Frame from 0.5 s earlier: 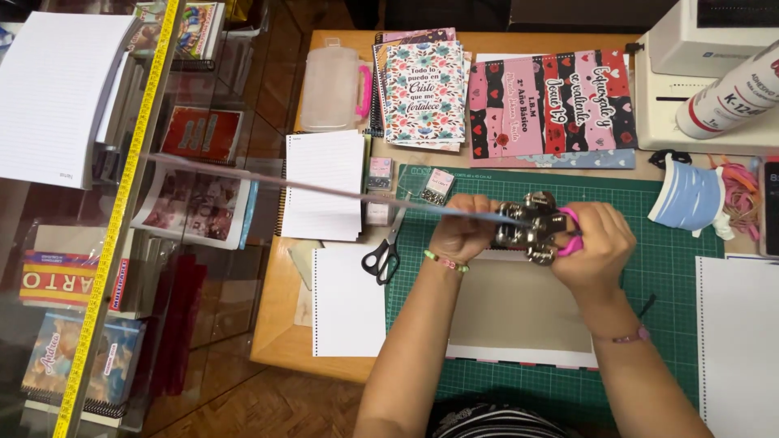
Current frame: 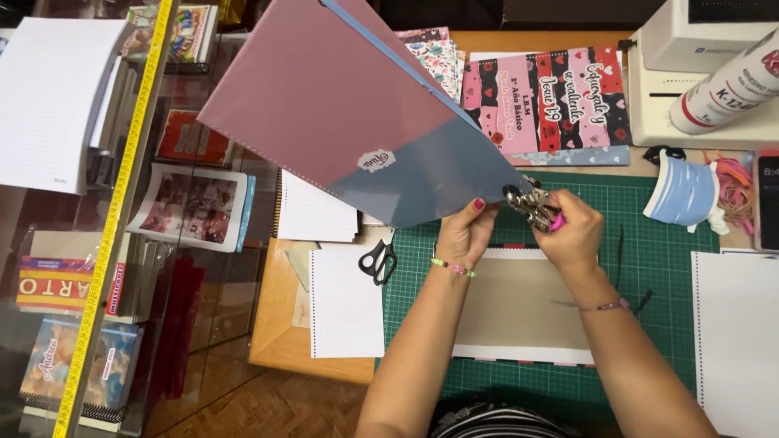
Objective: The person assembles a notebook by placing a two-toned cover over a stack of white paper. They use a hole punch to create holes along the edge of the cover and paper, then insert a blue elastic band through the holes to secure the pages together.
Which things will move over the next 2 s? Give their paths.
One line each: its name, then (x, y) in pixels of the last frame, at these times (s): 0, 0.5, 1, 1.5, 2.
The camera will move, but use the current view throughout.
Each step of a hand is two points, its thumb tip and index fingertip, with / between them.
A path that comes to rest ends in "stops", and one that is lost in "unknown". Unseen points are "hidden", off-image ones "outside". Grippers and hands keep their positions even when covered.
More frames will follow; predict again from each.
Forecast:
pink and blue notebook cover: (359, 112) (399, 103) (459, 72) (448, 84) (472, 98)
pink-handled metal punch pliers: (537, 209) (547, 216) (540, 227) (536, 229) (543, 231)
left hand: (489, 201)/(473, 180) (497, 208)/(481, 186) (516, 189)/(489, 175) (515, 191)/(488, 177) (531, 191)/(519, 219)
right hand: (537, 212)/(551, 213) (542, 229)/(553, 196) (521, 245)/(527, 246) (527, 265)/(515, 256) (534, 272)/(521, 251)

